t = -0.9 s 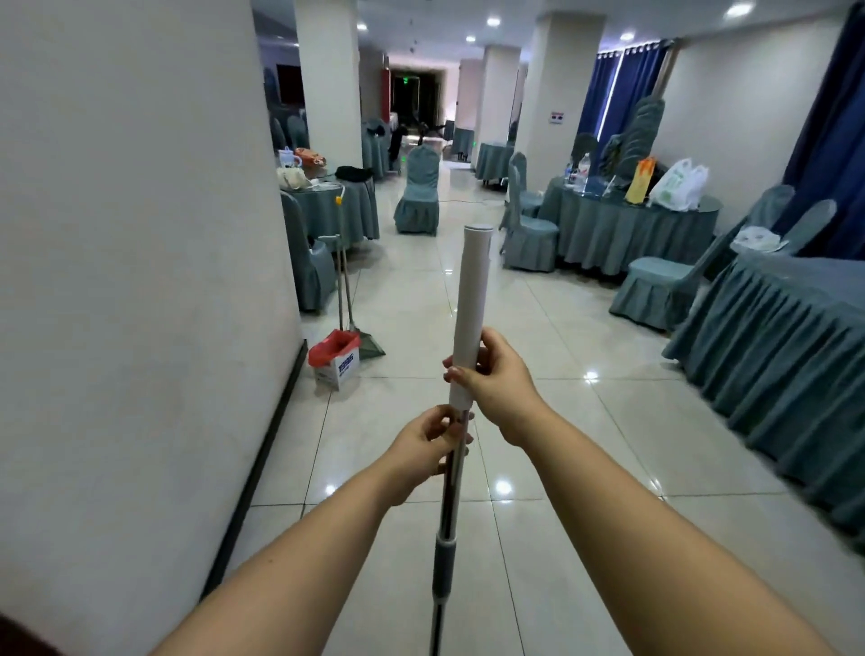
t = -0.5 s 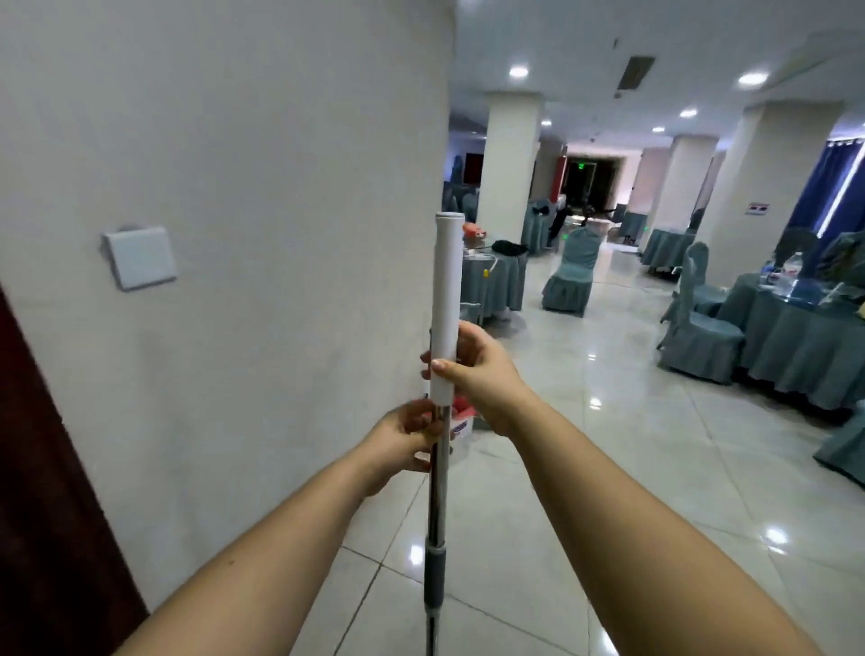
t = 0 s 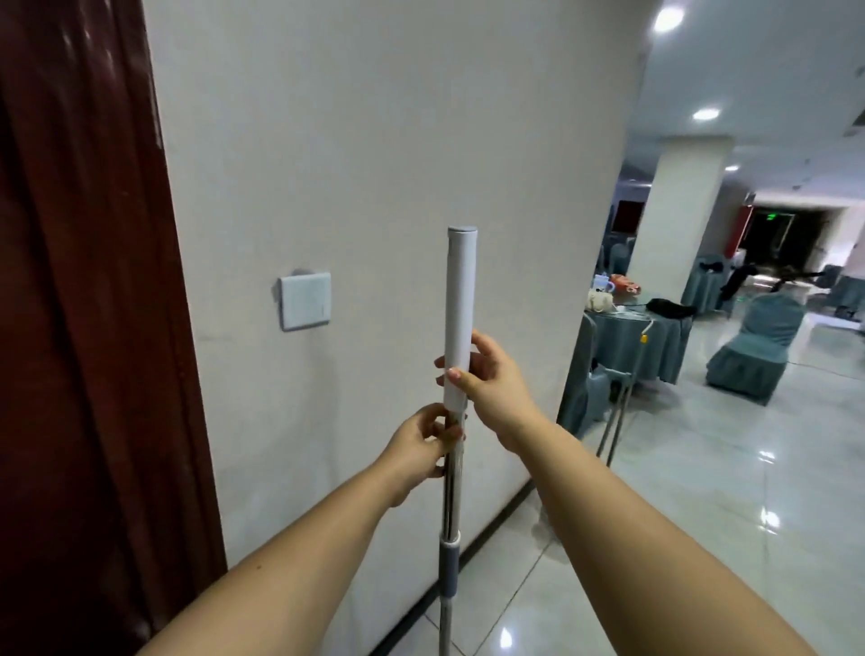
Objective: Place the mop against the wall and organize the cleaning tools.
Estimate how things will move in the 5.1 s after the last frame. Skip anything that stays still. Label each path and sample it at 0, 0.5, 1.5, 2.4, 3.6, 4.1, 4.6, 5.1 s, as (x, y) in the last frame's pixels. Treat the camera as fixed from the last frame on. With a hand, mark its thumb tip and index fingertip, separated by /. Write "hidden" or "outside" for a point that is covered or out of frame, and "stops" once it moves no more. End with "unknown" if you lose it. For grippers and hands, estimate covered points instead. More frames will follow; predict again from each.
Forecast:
mop with white grip and metal pole: (449, 555) (425, 479) (406, 477) (390, 496) hidden hidden hidden hidden
left hand: (460, 427)/(464, 418) (411, 395)/(412, 390) (364, 410)/(360, 409) (380, 483)/(370, 468) (649, 479)/(647, 476) (651, 417)/(648, 417) (634, 387)/(631, 389) (625, 363)/(623, 362)
right hand: (449, 371)/(452, 334) (403, 355)/(402, 331) (353, 377)/(347, 362) (398, 468)/(384, 467) (689, 479)/(682, 476) (682, 432)/(676, 432) (663, 375)/(660, 378) (654, 373)/(651, 374)

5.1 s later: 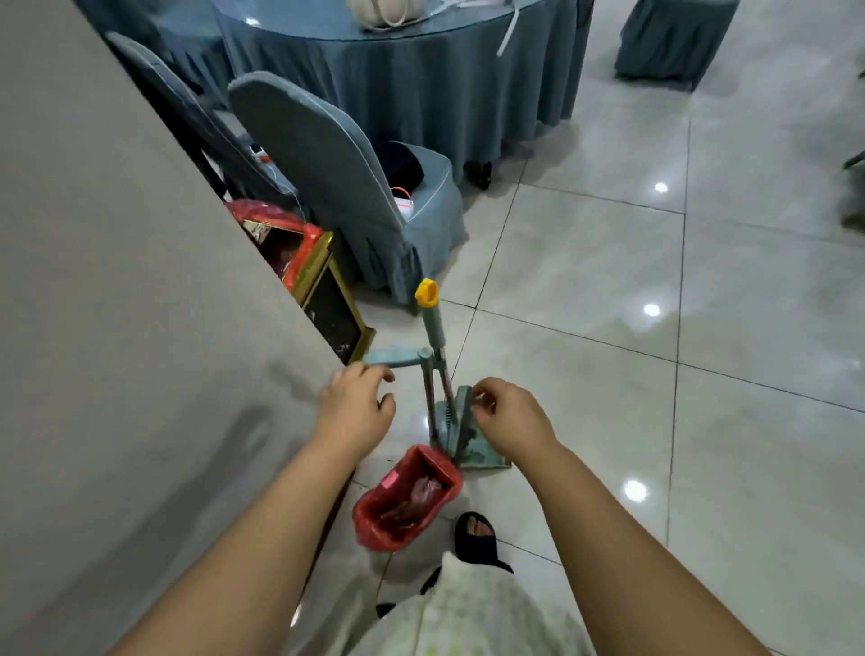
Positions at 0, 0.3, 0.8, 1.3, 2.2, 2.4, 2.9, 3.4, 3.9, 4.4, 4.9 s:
green broom and dustpan set with yellow tip: (441, 390) (444, 400) (444, 405) (476, 400) (558, 540) (530, 577) outside outside outside outside outside
left hand: (388, 391)/(387, 375) (428, 360)/(412, 348) (423, 355)/(411, 353) (444, 358)/(444, 337) (538, 560)/(543, 531) outside/(518, 617) outside outside outside outside outside
right hand: (477, 403)/(471, 394) (456, 384)/(458, 359) (442, 367)/(442, 344) (464, 364)/(468, 349) (562, 582)/(576, 569) outside outside outside outside outside outside

